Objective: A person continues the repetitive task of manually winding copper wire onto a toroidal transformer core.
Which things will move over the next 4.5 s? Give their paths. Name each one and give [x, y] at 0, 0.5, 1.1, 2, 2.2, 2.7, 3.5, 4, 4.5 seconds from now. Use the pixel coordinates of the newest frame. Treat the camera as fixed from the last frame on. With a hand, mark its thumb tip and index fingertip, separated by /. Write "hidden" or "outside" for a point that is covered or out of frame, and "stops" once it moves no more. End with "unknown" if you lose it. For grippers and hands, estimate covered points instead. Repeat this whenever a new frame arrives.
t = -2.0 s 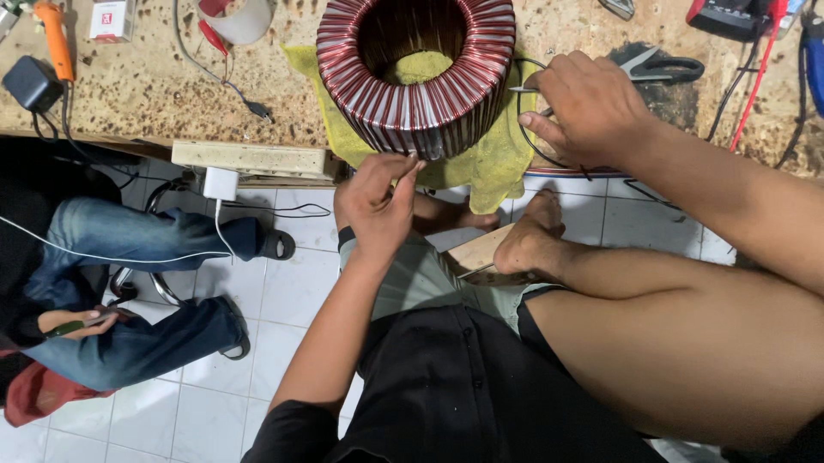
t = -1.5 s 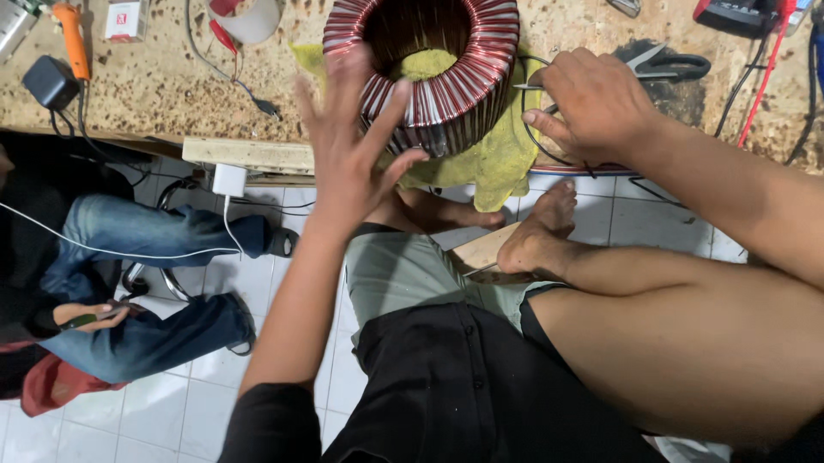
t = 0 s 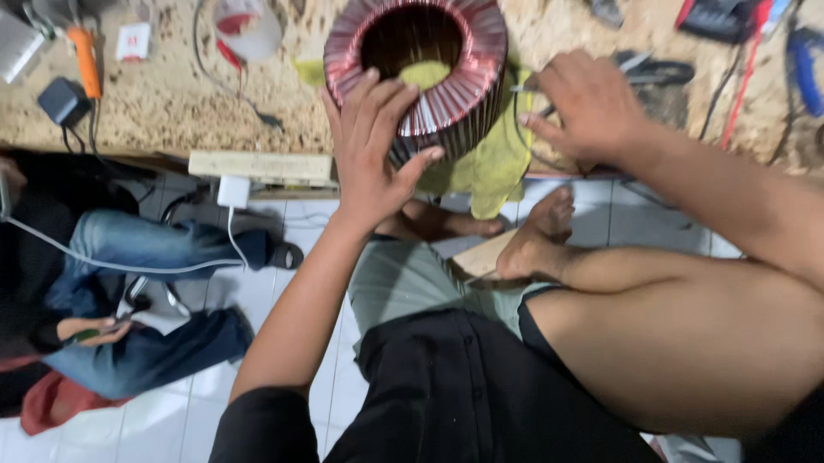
copper-wound toroidal transformer core: [416, 67] [416, 58] [402, 64] [406, 34] [407, 33] [405, 29] [399, 4] [393, 16] [409, 43]
left hand: [442, 145]/[417, 90] [300, 240]/[296, 235] [309, 280]/[309, 272] [435, 133]/[403, 90] [432, 136]/[403, 96] [435, 129]/[395, 91] [433, 101]/[418, 61] [446, 112]/[420, 67] [460, 129]/[423, 102]
right hand: [523, 115]/[541, 81] [528, 99]/[544, 67] [461, 58]/[453, 32] [437, 70]/[412, 88] [438, 67]/[412, 92] [415, 61]/[409, 76] outside [581, 83]/[587, 123] [464, 219]/[456, 246]

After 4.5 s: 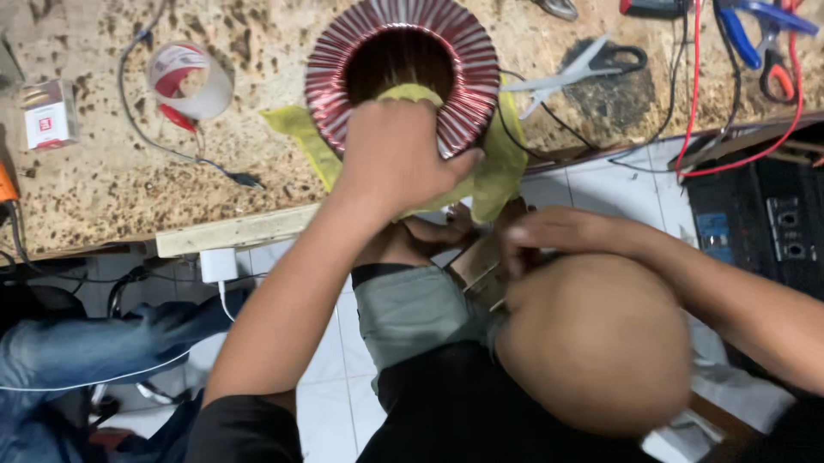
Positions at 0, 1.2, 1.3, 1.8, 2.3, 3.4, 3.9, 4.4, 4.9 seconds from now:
copper-wound toroidal transformer core: [403, 84] [421, 131] [417, 125] [420, 110] [432, 127] [415, 98] [408, 91] [396, 63] [409, 45]
left hand: [473, 157]/[422, 136] [492, 99]/[432, 111] [496, 92]/[424, 91] [482, 84]/[427, 141] [455, 248]/[433, 196] [496, 122]/[439, 116] [302, 146]/[256, 105] [306, 79]/[288, 42] [309, 19]/outside
right hand: [499, 244]/[496, 272] outside/[789, 291] outside/[789, 280] outside/[779, 286] outside/[773, 289] [804, 307]/[778, 293] outside outside outside

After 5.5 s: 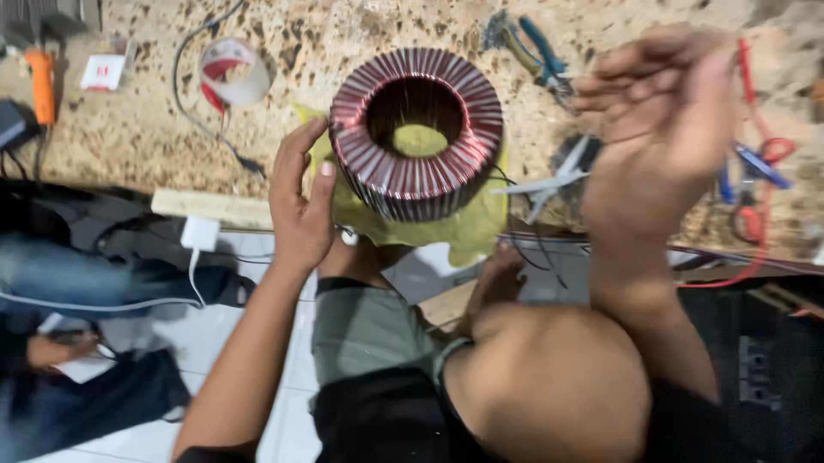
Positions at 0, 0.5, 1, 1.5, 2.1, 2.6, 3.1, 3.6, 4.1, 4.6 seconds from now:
copper-wound toroidal transformer core: [416, 131] [417, 147] [419, 129] [428, 134] [422, 141] [420, 137] [420, 136] [421, 138] [424, 143] [423, 150]
left hand: [328, 162]/[328, 122] [471, 207]/[444, 153] [486, 195]/[438, 182] [500, 203]/[438, 180] [497, 173]/[440, 175] [449, 135]/[425, 165] [446, 135]/[419, 169] [449, 139]/[426, 172] [457, 151]/[424, 187] [464, 193]/[451, 159]
right hand: [723, 73]/[657, 48] [539, 392]/[538, 371] [577, 365]/[590, 375] [571, 378]/[582, 365] [561, 363]/[565, 356] [563, 357]/[568, 356] [563, 356]/[569, 355] [564, 355]/[571, 355] [563, 355]/[570, 353] [564, 350]/[577, 366]

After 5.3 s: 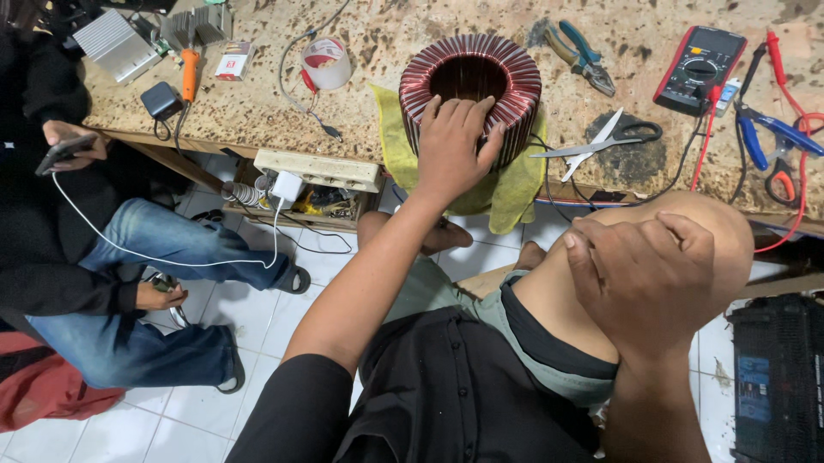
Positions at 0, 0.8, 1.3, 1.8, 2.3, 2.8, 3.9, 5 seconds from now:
left hand: [498, 124]/[492, 102] [495, 125]/[491, 101] [501, 123]/[500, 99] [498, 125]/[498, 101] [499, 124]/[498, 102] [485, 116]/[493, 107] [535, 132]/[477, 130] [523, 136]/[488, 111]
right hand: [579, 227]/[585, 239] [571, 224]/[588, 263] [575, 227]/[592, 245] [575, 232]/[584, 231] [578, 230]/[586, 234] [576, 227]/[596, 252] [575, 226]/[582, 226] [582, 228]/[591, 222]

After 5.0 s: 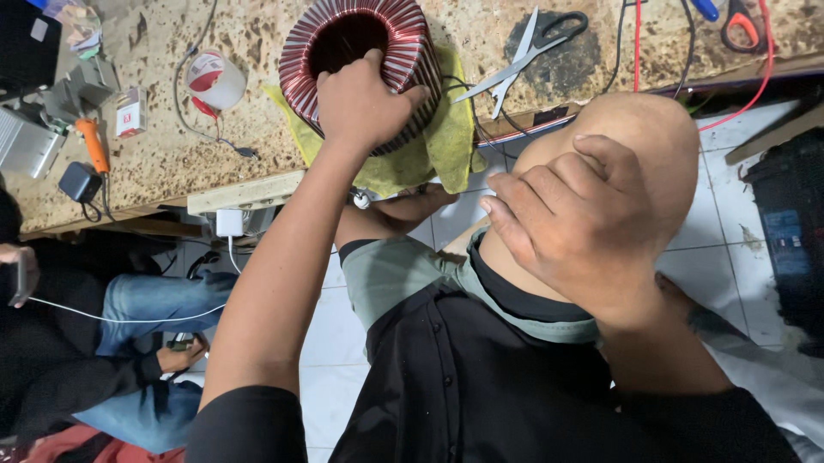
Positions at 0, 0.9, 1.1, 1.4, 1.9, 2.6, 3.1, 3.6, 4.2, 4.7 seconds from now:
left hand: [427, 88]/[383, 74] [443, 63]/[398, 58] [437, 41]/[400, 58] [435, 30]/[404, 54] [482, 183]/[486, 151] [321, 180]/[336, 174] [245, 54]/[269, 31] [272, 49]/[303, 30] [270, 55]/[308, 47] [273, 59]/[305, 52]
right hand: [487, 188]/[496, 177] [492, 187]/[500, 186] [491, 185]/[501, 184] [492, 188]/[501, 197] [488, 192]/[502, 197] [539, 261]/[517, 224] outside outside/[381, 3] outside/[390, 5] outside/[398, 12]

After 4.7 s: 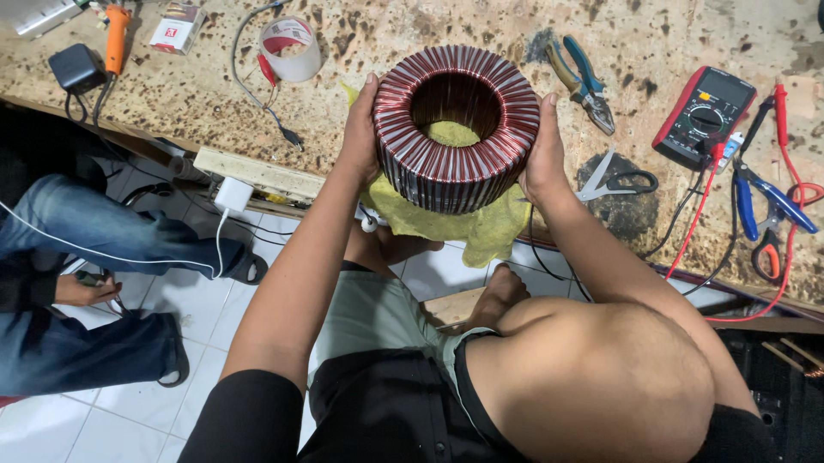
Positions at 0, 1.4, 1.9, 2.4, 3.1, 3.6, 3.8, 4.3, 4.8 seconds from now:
pliers with blue and yellowish handles: [582, 84] [582, 84] [582, 84] [582, 84] [622, 60] [551, 113] [552, 90] [553, 109] [554, 141]
left hand: [374, 76]/[406, 84] [374, 87]/[400, 92] [415, 67]/[433, 72] [454, 33]/[472, 60] [452, 23]/[483, 46] [442, 12]/[477, 50] stops
right hand: [552, 98]/[509, 97] [485, 137]/[473, 147] [488, 124]/[478, 146] [551, 77]/[546, 74] [609, 39]/[598, 44] [569, 101]/[551, 50] [560, 75]/[557, 80] [570, 133]/[568, 59] [570, 155]/[562, 106]

